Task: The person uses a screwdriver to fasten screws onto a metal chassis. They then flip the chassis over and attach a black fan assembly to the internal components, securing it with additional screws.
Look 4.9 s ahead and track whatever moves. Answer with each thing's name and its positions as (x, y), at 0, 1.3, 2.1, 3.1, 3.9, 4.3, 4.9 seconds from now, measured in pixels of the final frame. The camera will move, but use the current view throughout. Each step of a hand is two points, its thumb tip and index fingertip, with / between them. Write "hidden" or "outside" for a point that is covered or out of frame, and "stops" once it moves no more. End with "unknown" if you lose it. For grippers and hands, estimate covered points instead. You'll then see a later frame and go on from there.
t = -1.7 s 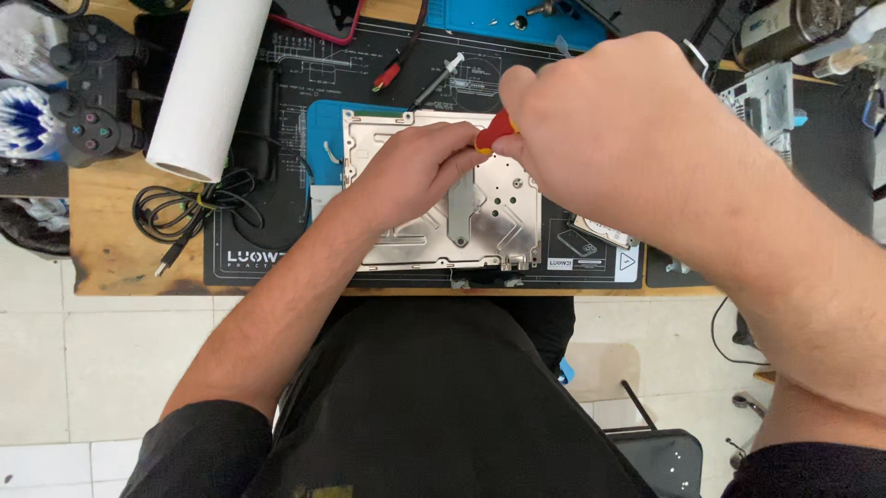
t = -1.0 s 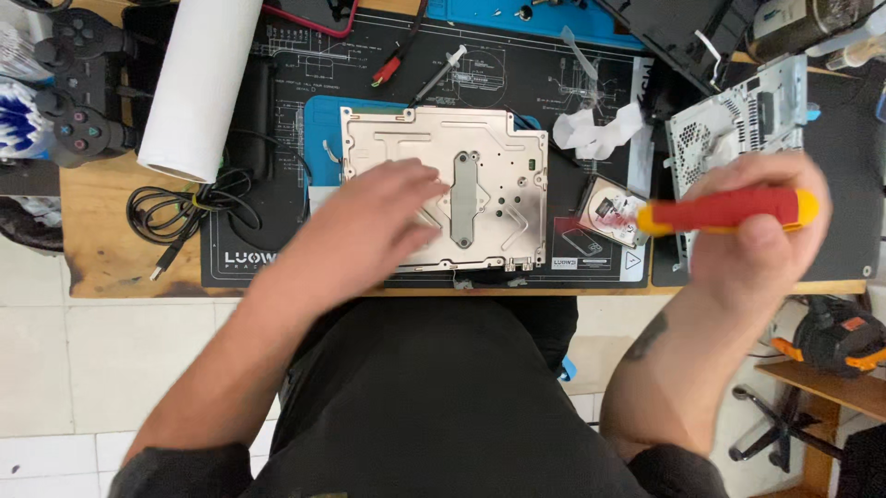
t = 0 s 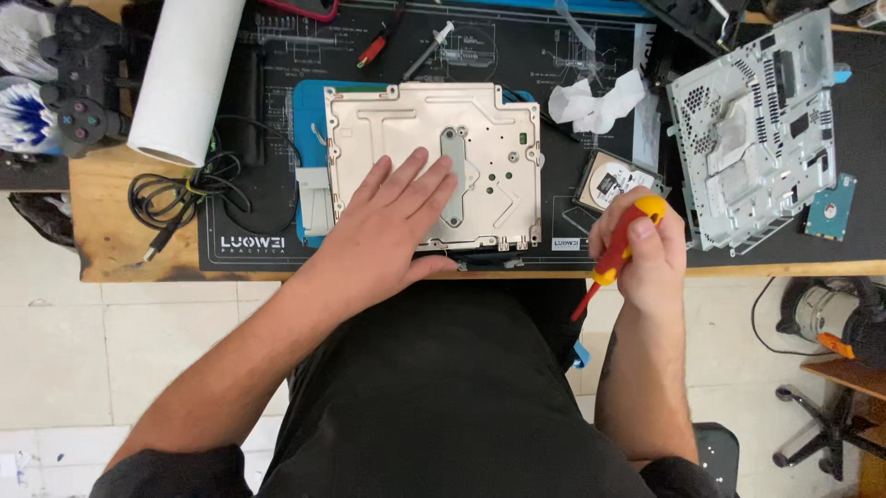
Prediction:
red and yellow screwdriver: (622, 245) (548, 242) (565, 209) (615, 189) (612, 170) (610, 160) (593, 226)
metal console chassis with black fan: (433, 169) (433, 169) (435, 167) (467, 153) (453, 132) (453, 120) (451, 147)
left hand: (455, 263)/(455, 178) (427, 269)/(418, 168) (359, 158)/(335, 140) (362, 178)/(338, 163) (354, 149)/(330, 140) (351, 128)/(332, 125) (354, 165)/(331, 147)
right hand: (638, 220)/(614, 230) (497, 253)/(528, 178) (514, 207)/(537, 162) (562, 174)/(597, 156) (557, 155)/(586, 137) (561, 146)/(595, 133) (613, 161)/(590, 145)

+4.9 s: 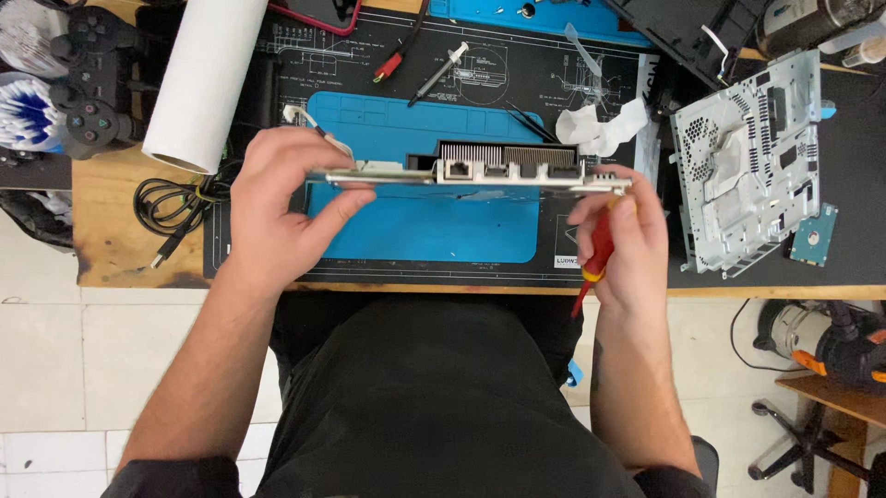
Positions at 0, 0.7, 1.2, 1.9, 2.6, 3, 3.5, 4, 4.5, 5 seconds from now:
red and yellow screwdriver: (598, 252) (586, 279) (578, 242) (562, 211) (583, 206) (580, 167) (616, 130) (594, 85) (575, 82) (597, 96)
metal console chassis with black fan: (468, 173) (462, 233) (441, 194) (440, 180) (443, 180) (453, 188) (459, 191) (456, 193) (456, 192) (445, 179)
black plastic console shell: (689, 30) (689, 30) (689, 30) (689, 30) (689, 30) (689, 30) (689, 30) outside outside outside
left hand: (371, 185)/(351, 167) (363, 232)/(367, 241) (350, 205)/(307, 213) (307, 219)/(340, 172) (351, 197)/(335, 144) (408, 221)/(395, 139) (413, 219)/(400, 141) (419, 218)/(399, 142) (424, 217)/(397, 139) (412, 205)/(387, 133)
right hand: (620, 192)/(597, 174) (597, 225)/(574, 187) (552, 234)/(558, 174) (545, 222)/(548, 162) (573, 217)/(577, 161) (571, 178)/(569, 127) (657, 26)/(599, 42) outside/(613, 19) (613, 6)/(603, 14) (636, 15)/(615, 24)

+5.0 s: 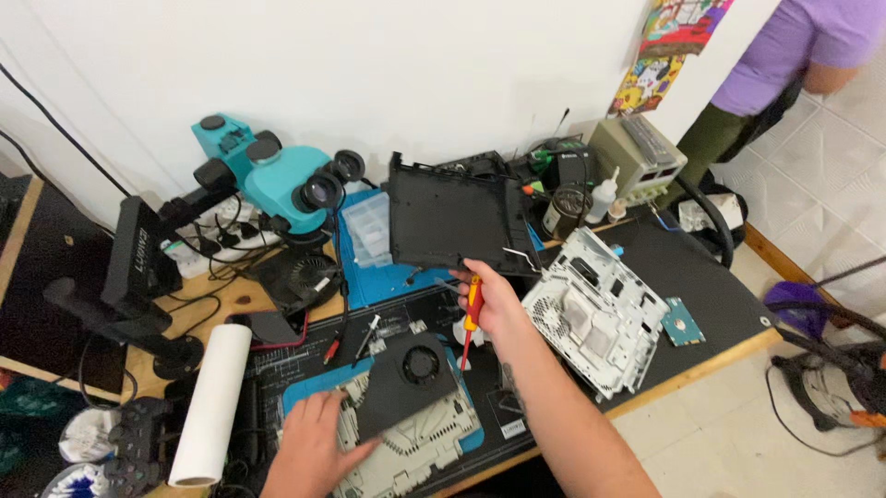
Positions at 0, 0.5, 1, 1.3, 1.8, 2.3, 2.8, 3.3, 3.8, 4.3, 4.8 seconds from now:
red and yellow screwdriver: (472, 308) (470, 337) (608, 404) (664, 398) (443, 312) (395, 302) (513, 392) (529, 405) (548, 390) (563, 335) (554, 352)
metal console chassis with black fan: (395, 408) (374, 421) (329, 416) (207, 438) (243, 466) (353, 444) (401, 420) (429, 405) (456, 378) (476, 335) (468, 355)
black plastic console shell: (457, 217) (449, 229) (548, 286) (561, 362) (465, 407) (468, 392) outside outside outside (369, 426) (336, 440)
left hand: (377, 441)/(343, 394) (355, 449)/(326, 391) (301, 463)/(266, 387) outside/(64, 468) outside/(107, 495) (339, 490)/(290, 431) (379, 453)/(351, 397) (412, 430)/(384, 370) (371, 428)/(336, 364) (340, 411)/(337, 397) (309, 392)/(307, 390)
right hand: (466, 262)/(459, 270) (463, 282)/(460, 292) (598, 357)/(596, 367) (629, 358)/(664, 378) (438, 338)/(428, 323) (380, 329)/(373, 309) (475, 383)/(467, 370) (494, 379)/(483, 356) (522, 354)/(513, 338) (548, 310)/(532, 292) (529, 331)/(515, 317)

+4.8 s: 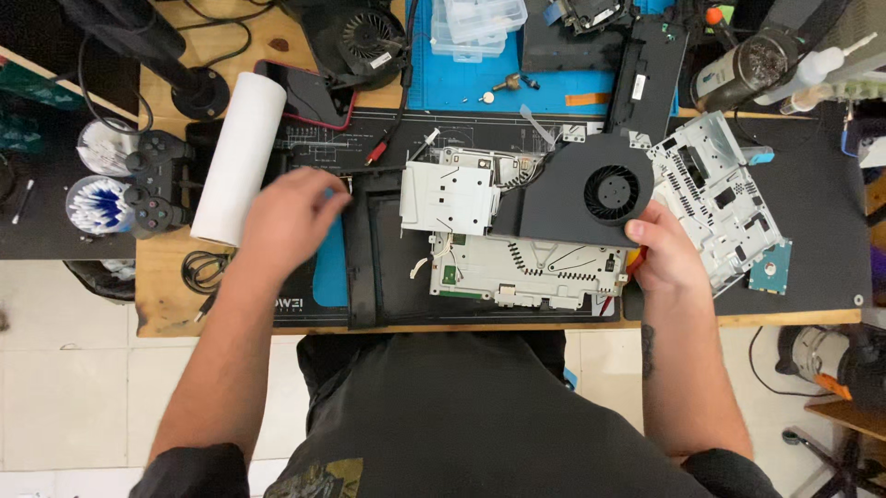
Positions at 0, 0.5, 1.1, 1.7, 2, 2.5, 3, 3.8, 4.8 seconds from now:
red and yellow screwdriver: (633, 260) (602, 264) (563, 259) (572, 252) (573, 255) (564, 263) (573, 262) (577, 265) (574, 240)
metal console chassis with black fan: (530, 221) (497, 221) (452, 229) (460, 218) (462, 217) (448, 235) (445, 239) (445, 243) (444, 248)
left hand: (344, 196)/(342, 192) (313, 206)/(311, 204) (312, 203)/(312, 200) (318, 207)/(317, 205) (307, 198)/(311, 195) (324, 202)/(330, 200) (326, 204)/(332, 204) (328, 209)/(334, 207) (347, 221)/(339, 206)
right hand: (618, 228)/(605, 201) (585, 230)/(577, 200) (532, 234)/(526, 207) (541, 216)/(537, 194) (544, 216)/(538, 190) (530, 242)/(524, 217) (533, 239)/(526, 206) (527, 253)/(524, 215) (535, 240)/(548, 215)

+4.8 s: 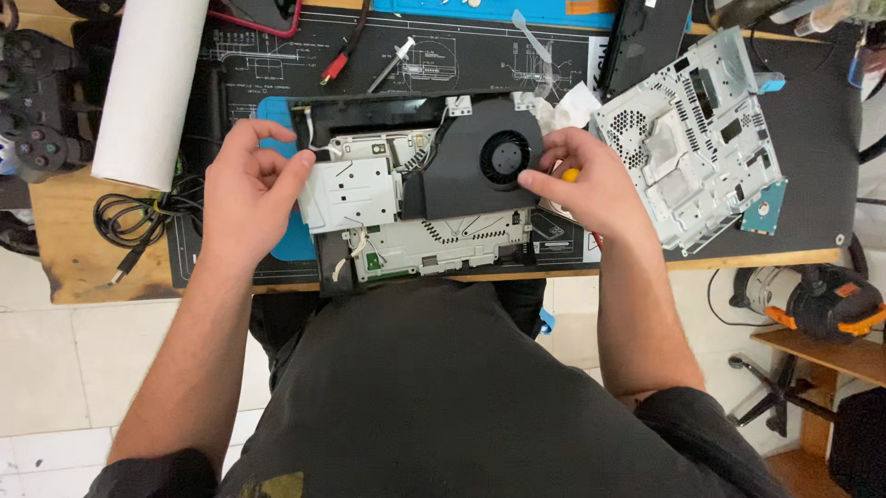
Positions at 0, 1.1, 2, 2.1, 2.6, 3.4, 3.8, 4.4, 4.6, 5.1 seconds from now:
red and yellow screwdriver: (570, 180) (533, 155) (554, 182) (546, 194) (559, 201) (562, 244) (553, 242) (556, 243) (559, 249) (546, 282)
black plastic console shell: (374, 115) (374, 115) (374, 115) (374, 115) (374, 115) (374, 115) (374, 115) (374, 115) (374, 115) (345, 265)
left hand: (302, 157)/(290, 138) (291, 162)/(296, 152) (322, 165)/(298, 151) (364, 169)/(347, 151) (429, 223)/(439, 178) (404, 258)/(419, 203) (444, 278)/(468, 209) (443, 284)/(450, 203) (404, 228)/(393, 150) (475, 128)/(439, 96)
right hand: (527, 179)/(541, 150) (444, 217)/(411, 175) (512, 202)/(517, 138) (506, 216)/(510, 145) (513, 216)/(524, 143) (536, 242)/(533, 217) (518, 231)/(533, 217) (520, 231)/(533, 214) (525, 243)/(551, 200) (524, 256)/(515, 278)

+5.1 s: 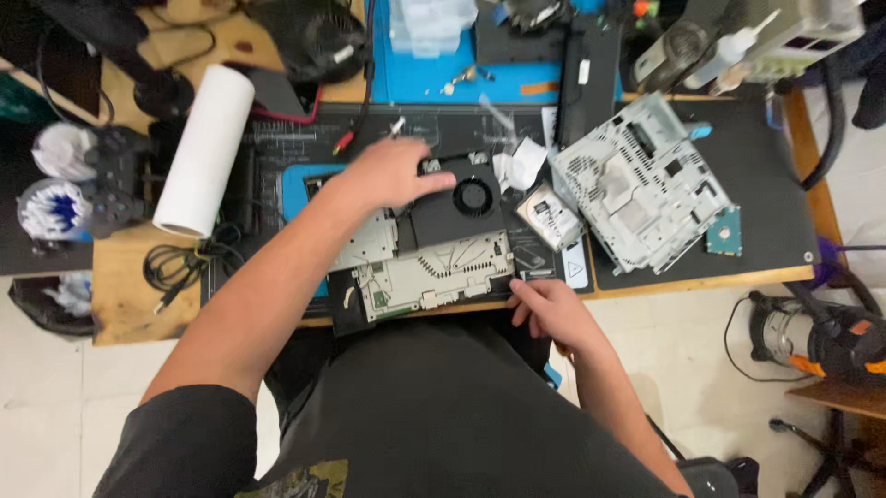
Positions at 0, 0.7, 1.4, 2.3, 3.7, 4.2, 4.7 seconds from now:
red and yellow screwdriver: (535, 305) (525, 347) hidden hidden (593, 138) (582, 145) (521, 134)
metal console chassis with black fan: (422, 238) (410, 238) (432, 222) (408, 266) (404, 246) stops
black plastic console shell: (353, 302) (348, 315) (358, 265) (435, 318) (436, 302) stops
left hand: (457, 174)/(428, 157) (445, 184)/(411, 144) (375, 169)/(353, 155) (365, 316)/(375, 315) (429, 97)/(423, 99) (424, 85)/(417, 87) (375, 178)/(384, 179)
right hand: (513, 283)/(509, 307) (518, 302)/(495, 279) (480, 184)/(509, 130) (364, 200)/(357, 179) (631, 117)/(625, 111) (627, 121)/(619, 117) (505, 133)/(567, 109)

